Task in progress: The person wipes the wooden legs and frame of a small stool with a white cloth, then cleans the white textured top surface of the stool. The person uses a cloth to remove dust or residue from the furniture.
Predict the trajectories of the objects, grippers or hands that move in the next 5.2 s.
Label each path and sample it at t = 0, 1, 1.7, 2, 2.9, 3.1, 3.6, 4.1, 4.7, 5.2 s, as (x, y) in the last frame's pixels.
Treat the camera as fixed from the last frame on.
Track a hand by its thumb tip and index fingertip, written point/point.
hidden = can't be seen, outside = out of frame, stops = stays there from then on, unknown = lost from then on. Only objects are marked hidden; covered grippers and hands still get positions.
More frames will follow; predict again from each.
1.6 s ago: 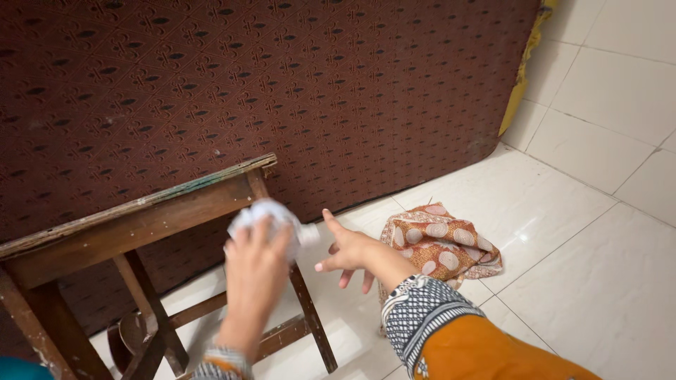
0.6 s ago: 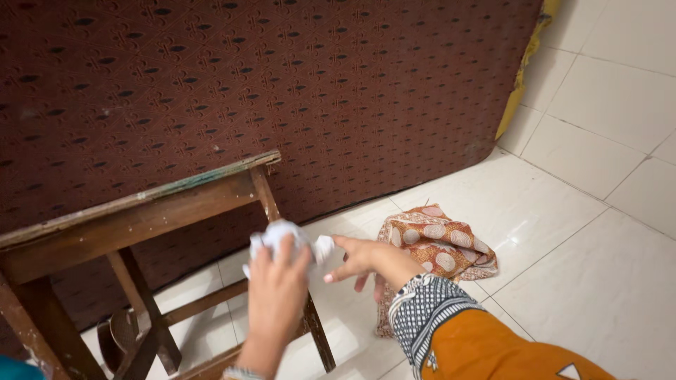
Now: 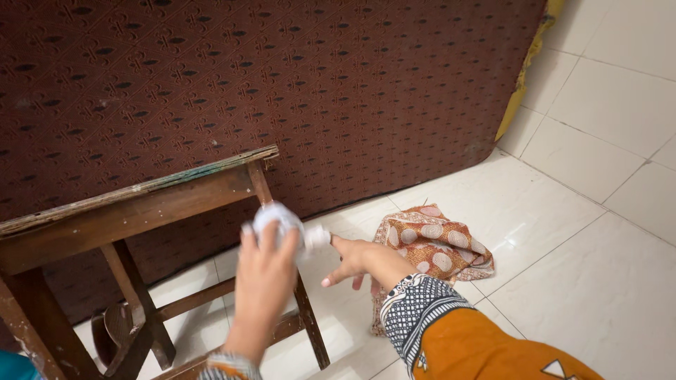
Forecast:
white cloth: (285, 229) (287, 254) (283, 254) (288, 240) (292, 283) (276, 215) (290, 262) (296, 276) (281, 243) (284, 191)
left hand: (282, 256)/(291, 229) (281, 282)/(304, 255) (290, 286)/(309, 264) (290, 271)/(302, 239) (303, 305)/(314, 282) (283, 248)/(292, 215) (303, 286)/(311, 265) (308, 295)/(313, 273) (301, 280)/(296, 236) (292, 210)/(282, 180)
right hand: (325, 289)/(330, 232) (318, 278)/(331, 230) (318, 276)/(331, 227) (318, 275)/(335, 223) (314, 282)/(324, 215) (314, 283)/(320, 217) (309, 280)/(319, 210) (307, 270)/(326, 199) (311, 267)/(324, 195) (309, 264)/(323, 201)

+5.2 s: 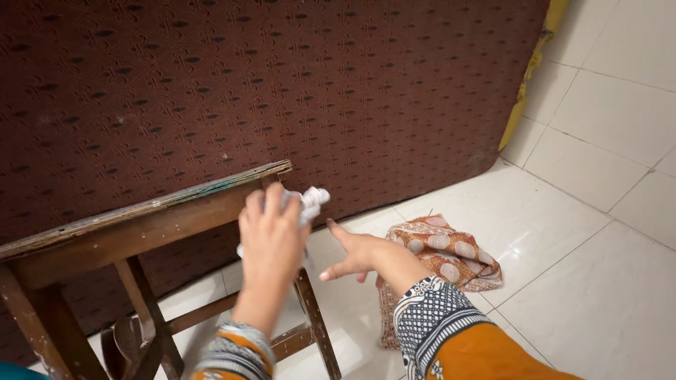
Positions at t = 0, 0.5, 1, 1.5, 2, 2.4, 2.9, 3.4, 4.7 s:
white cloth: (296, 209) (292, 229) (312, 297) (308, 264) (286, 218) (303, 274) (303, 284) (293, 229) (294, 258)
left hand: (304, 228)/(294, 199) (290, 247)/(294, 219) (321, 317)/(330, 287) (322, 299)/(318, 268) (295, 242)/(293, 215) (309, 293)/(317, 259) (313, 305)/(318, 279) (297, 259)/(300, 227) (303, 286)/(311, 264)
right hand: (322, 283)/(333, 218) (326, 280)/(340, 211) (324, 284)/(333, 224) (322, 279)/(338, 218) (320, 281)/(337, 220) (316, 277)/(336, 220) (313, 278)/(335, 216) (313, 277)/(335, 215) (303, 277)/(328, 212)

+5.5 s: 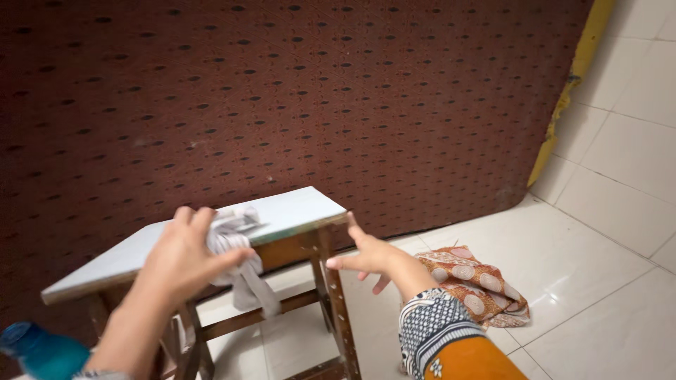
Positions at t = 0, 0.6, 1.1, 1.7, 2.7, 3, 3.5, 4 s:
white cloth: (238, 248) (246, 308) (245, 312) (260, 320) (211, 309) (263, 298) (198, 321) (196, 221)
wooden stool with white top: (222, 283) (197, 348) (183, 340) (170, 345) (153, 313) stops
left hand: (250, 255)/(214, 224) (252, 330)/(225, 275) (256, 332)/(230, 276) (273, 350)/(251, 298) (183, 271)/(139, 244) (279, 273)/(262, 244) (173, 273)/(159, 256) (133, 133)/(133, 138)
right hand: (328, 265)/(352, 212) (328, 287)/(364, 234) (325, 291)/(353, 223) (357, 237)/(364, 213) (297, 241)/(321, 207) (306, 247)/(338, 223) (303, 261)/(330, 221) (331, 276)/(316, 234)

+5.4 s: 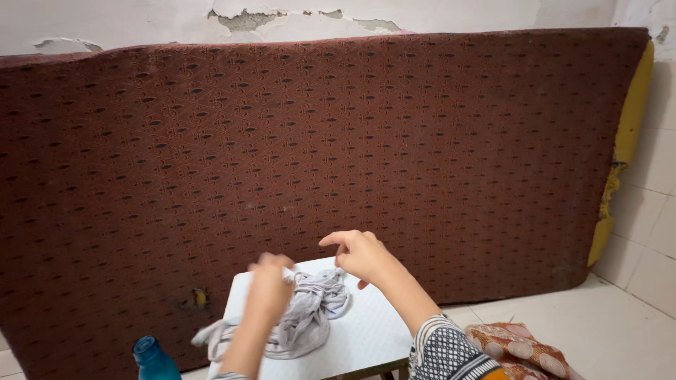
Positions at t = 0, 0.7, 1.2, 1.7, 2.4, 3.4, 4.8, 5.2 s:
white cloth: (294, 315) (302, 282) (308, 269) (329, 273) (314, 253) (295, 258) (349, 311) (340, 286)
left hand: (290, 285)/(291, 268) (289, 218)/(290, 218) (313, 198)/(309, 181) (306, 239)/(297, 233) (215, 215)/(215, 217) (250, 219)/(272, 200) (301, 334)/(313, 314) (269, 280)/(270, 268)
right hand: (346, 258)/(324, 239) (328, 231)/(323, 212) (338, 222)/(330, 167) (375, 181)/(360, 175) (438, 169)/(434, 168) (391, 213)/(393, 204) (399, 248)/(399, 244) (422, 210)/(419, 209)

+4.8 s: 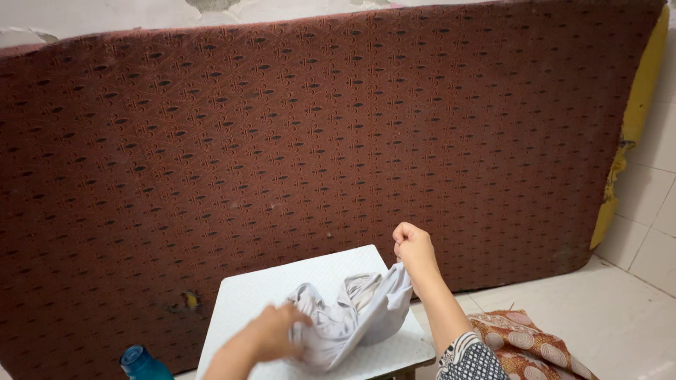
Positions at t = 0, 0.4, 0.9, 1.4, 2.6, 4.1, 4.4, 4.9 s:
white cloth: (346, 317) (336, 290) (336, 218) (322, 304) (198, 287) (279, 301) (276, 334) (299, 320)
left hand: (296, 342)/(308, 318) (259, 285)/(260, 270) (246, 203)/(247, 187) (245, 326)/(251, 313) (194, 222)/(200, 231) (284, 297)/(274, 276) (293, 331)/(270, 307) (306, 311)/(286, 298)
right hand: (400, 247)/(400, 243) (425, 204)/(422, 204) (449, 153)/(443, 151) (399, 224)/(396, 218) (355, 262)/(329, 218) (365, 301)/(350, 293) (389, 301)/(379, 273) (351, 323)/(351, 307)

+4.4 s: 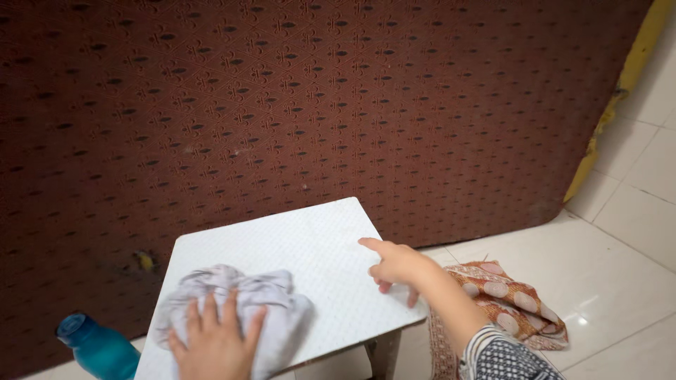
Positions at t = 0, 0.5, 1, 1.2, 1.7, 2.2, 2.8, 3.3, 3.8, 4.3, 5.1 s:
white cloth: (241, 311) (268, 297) (253, 281) (270, 293) (261, 288) (270, 304) (225, 274) (339, 259) (229, 281) (253, 267) (215, 273)
left hand: (261, 308)/(232, 281) (276, 286)/(252, 271) (273, 275)/(246, 257) (288, 322)/(266, 269) (265, 331)/(267, 267) (276, 325)/(263, 289) (234, 266)/(216, 250) (352, 264)/(336, 233) (246, 273)/(206, 266) (260, 263)/(238, 243) (223, 263)/(211, 263)
right hand: (375, 272)/(363, 239) (330, 300)/(330, 279) (342, 322)/(345, 274) (347, 326)/(346, 274) (350, 316)/(352, 261) (370, 315)/(367, 259) (361, 320)/(367, 255) (357, 318)/(363, 254) (351, 314)/(363, 254) (346, 310)/(369, 258) (339, 311)/(362, 259)

